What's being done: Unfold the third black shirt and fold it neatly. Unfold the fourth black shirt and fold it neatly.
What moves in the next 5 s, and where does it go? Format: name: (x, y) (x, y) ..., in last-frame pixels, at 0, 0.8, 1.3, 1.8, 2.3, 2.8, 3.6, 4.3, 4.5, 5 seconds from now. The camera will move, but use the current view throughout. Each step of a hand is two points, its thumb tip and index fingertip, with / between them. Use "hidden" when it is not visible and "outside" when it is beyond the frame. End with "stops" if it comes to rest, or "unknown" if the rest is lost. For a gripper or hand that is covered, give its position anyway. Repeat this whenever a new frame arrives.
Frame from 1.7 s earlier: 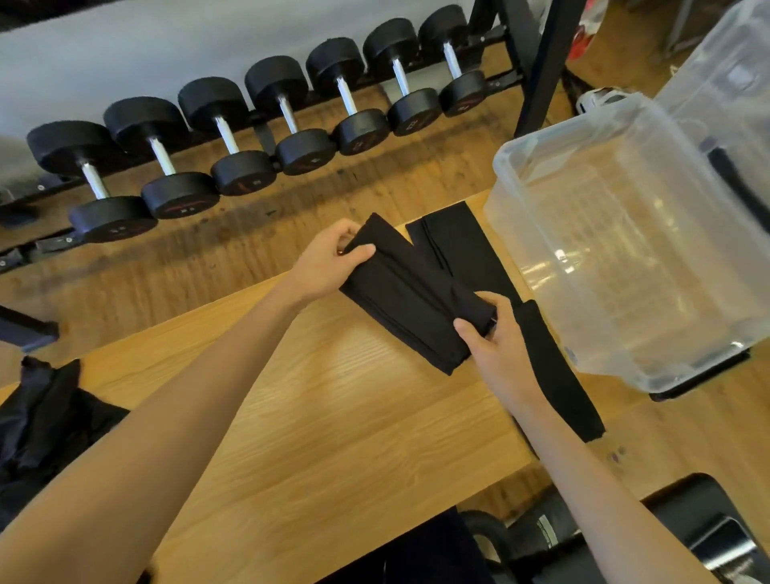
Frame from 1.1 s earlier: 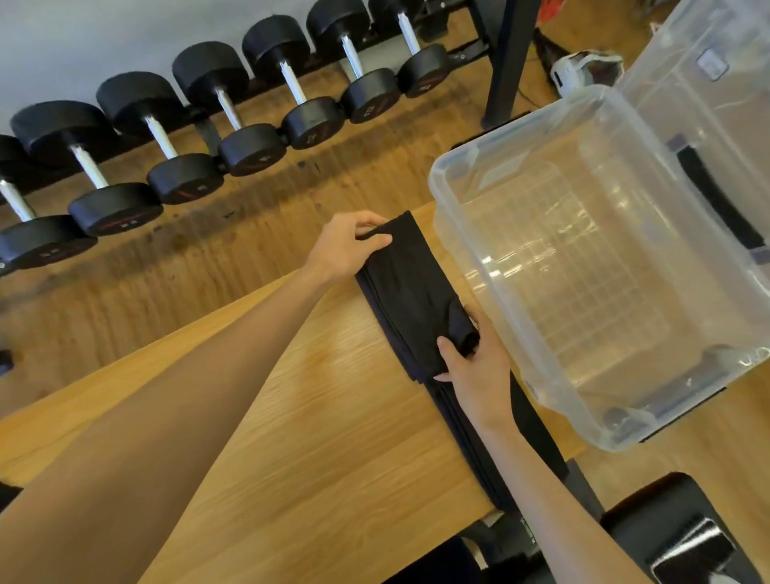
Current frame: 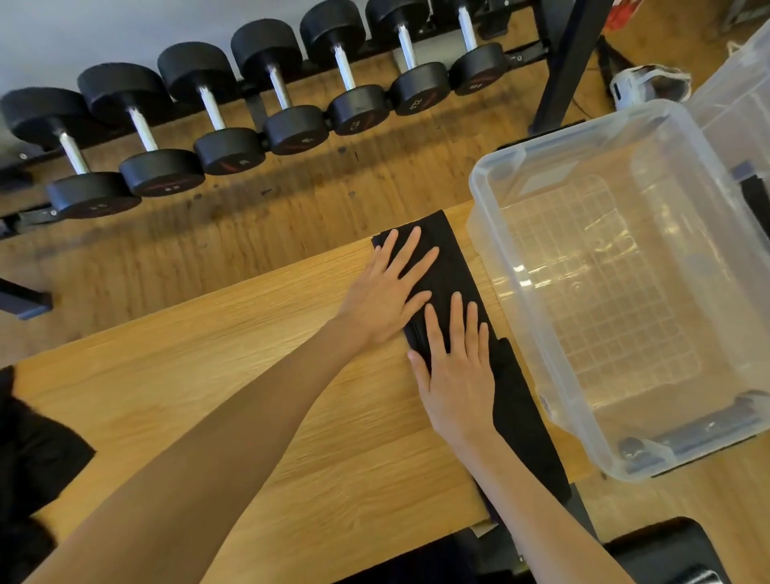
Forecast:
black sleeveless shirt: (18, 464) (18, 464) (18, 464) (18, 464) outside outside outside outside outside outside
crumpled black T-shirt: hidden outside outside outside outside outside (47, 422) outside stops
left hand: (427, 290)/(431, 246) (246, 349)/(240, 312) (50, 460)/(45, 421) outside outside outside outside outside outside outside
right hand: (416, 347)/(438, 306) (289, 348)/(293, 340) (96, 418)/(113, 408) outside outside outside (104, 429)/(99, 439) outside outside outside

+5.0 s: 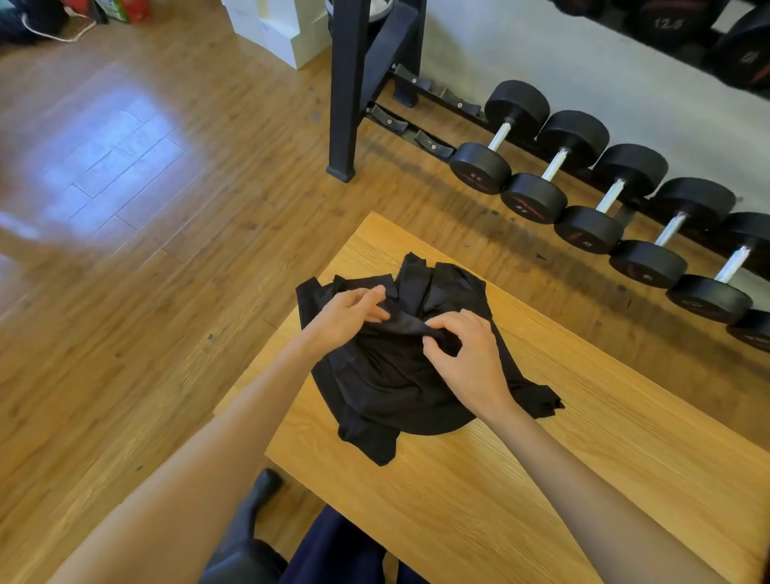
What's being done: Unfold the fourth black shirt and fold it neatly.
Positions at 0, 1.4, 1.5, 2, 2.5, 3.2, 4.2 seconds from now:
black sleeveless shirt: (397, 343) (404, 336) (405, 338) (416, 350) (409, 355) (386, 341) (403, 384)
left hand: (382, 289)/(385, 296) (456, 390)/(460, 386) (459, 393)/(464, 389) (418, 349)/(425, 346) (429, 314)/(427, 292) (397, 264)/(408, 280) (360, 411)/(376, 406)
right hand: (424, 335)/(422, 329) (460, 371)/(447, 370) (462, 373)/(452, 379) (453, 391)/(453, 400) (452, 401)/(455, 412) (460, 395)/(469, 402) (492, 484)/(494, 475)

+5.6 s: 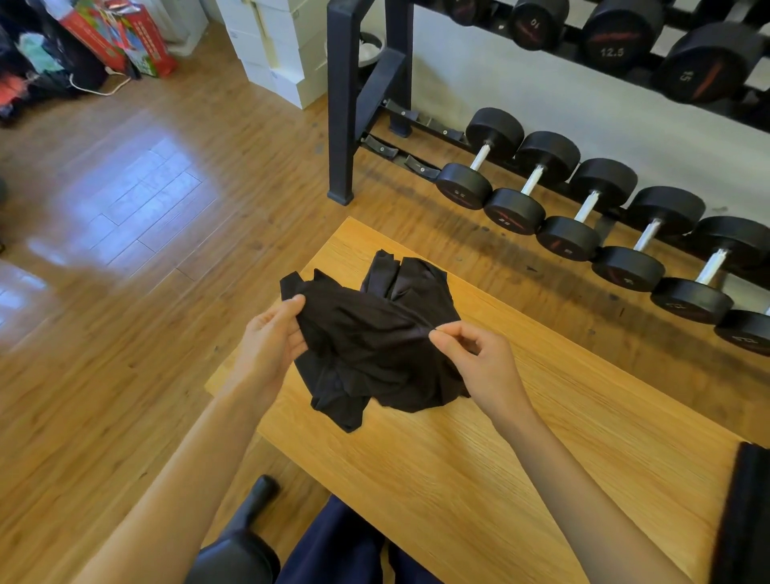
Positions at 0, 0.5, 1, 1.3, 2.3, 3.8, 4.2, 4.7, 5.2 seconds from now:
black sleeveless shirt: (371, 341) (399, 343) (391, 337) (372, 335) (389, 323) (515, 316) (612, 288) (698, 273) (710, 295)
left hand: (305, 301)/(319, 298) (401, 329)/(408, 317) (378, 310)/(380, 303) (301, 275)/(306, 267) (324, 270)/(336, 269) (444, 186)/(442, 184) (547, 156)/(551, 155) (618, 119)/(614, 117) (568, 178)/(564, 174)
right hand: (433, 333)/(426, 339) (410, 319)/(405, 314) (409, 336)/(402, 328) (425, 342)/(428, 340) (490, 318)/(481, 312) (765, 377)/outside outside outside outside

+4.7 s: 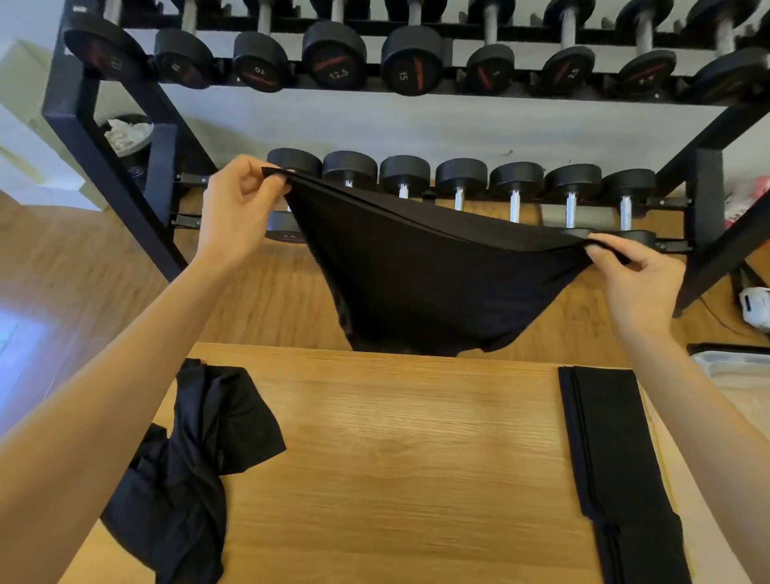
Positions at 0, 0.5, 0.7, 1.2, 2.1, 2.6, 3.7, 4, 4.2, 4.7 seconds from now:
black sleeveless shirt: (421, 277) (432, 292) (430, 318) (415, 409) (398, 544) (395, 582) (406, 458) (407, 452) stops
left hand: (279, 178)/(281, 174) (260, 251)/(262, 244) (252, 291)/(257, 287) (215, 427)/(223, 422) outside outside (270, 388)/(263, 397) (278, 379)/(271, 382) (279, 379)/(270, 380) (290, 426)/(255, 394)
right hand: (595, 246)/(596, 230) (601, 287)/(600, 269) (604, 314)/(604, 293) (609, 447)/(602, 430) outside outside (535, 397)/(537, 389) (522, 385)/(528, 386) (519, 381)/(533, 382) (534, 479)/(561, 455)

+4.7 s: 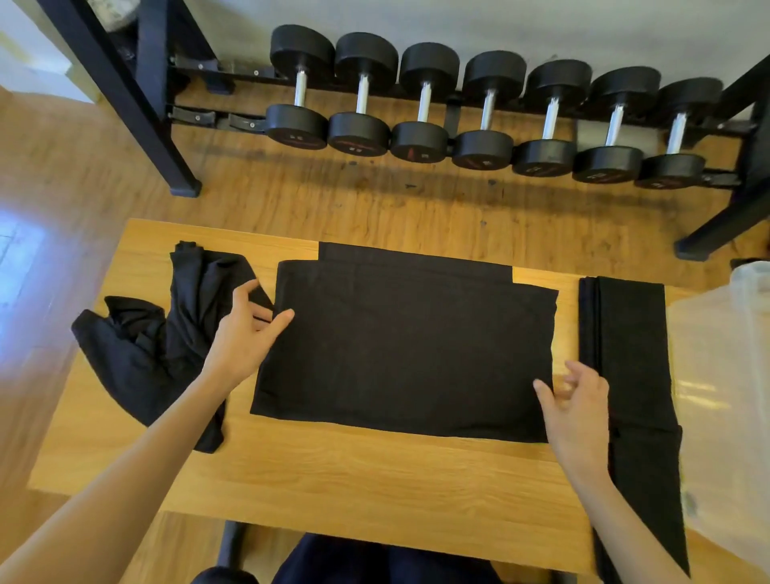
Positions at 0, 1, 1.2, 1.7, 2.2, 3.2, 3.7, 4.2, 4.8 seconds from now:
black sleeveless shirt: (409, 347) (411, 359) (411, 377) (418, 418) (420, 417) (420, 417) (418, 409) (417, 407) (414, 402)
left hand: (290, 311)/(254, 279) (258, 412)/(240, 400) (257, 443)/(240, 426) (258, 506)/(237, 482) (312, 472)/(295, 421) (389, 341)/(379, 292) (346, 278)/(332, 265) (332, 271)/(338, 256) (330, 269)/(333, 249)
right hand: (537, 382)/(569, 362) (552, 451)/(569, 443) (557, 487)/(574, 482) (562, 550)/(586, 546) (455, 477)/(473, 434) (487, 310)/(490, 287) (504, 277)/(509, 277) (451, 268)/(449, 271) (374, 236)/(381, 260)

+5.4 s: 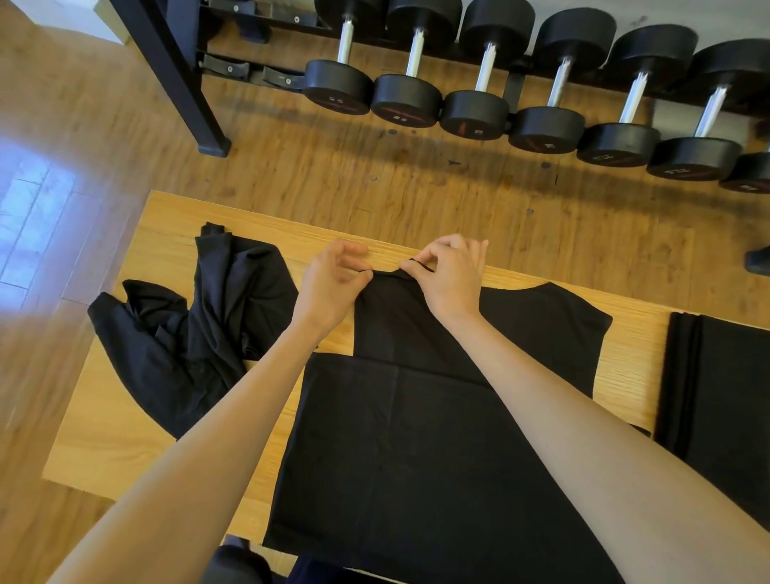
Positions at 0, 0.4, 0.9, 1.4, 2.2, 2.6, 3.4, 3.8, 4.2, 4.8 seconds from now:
black sleeveless shirt: (451, 434) (450, 437) (458, 436) (458, 436) (460, 451) (462, 495) (491, 447) (481, 396) (475, 392) (467, 391)
left hand: (370, 269)/(366, 252) (377, 291)/(389, 278) (395, 333)/(378, 284) (379, 329)/(365, 283) (315, 392)/(306, 378) (303, 431)/(292, 452) (301, 333)/(322, 293) (340, 256)/(342, 255) (335, 258)/(341, 250) (417, 375)/(421, 329)
right hand: (402, 258)/(416, 264) (439, 272)/(430, 259) (443, 310)/(455, 268) (573, 342)/(594, 313) (615, 443)/(625, 429) (645, 507)/(650, 500) (748, 382)/(739, 363) (657, 317)/(654, 309) (655, 311)/(649, 318) (502, 375)/(521, 337)

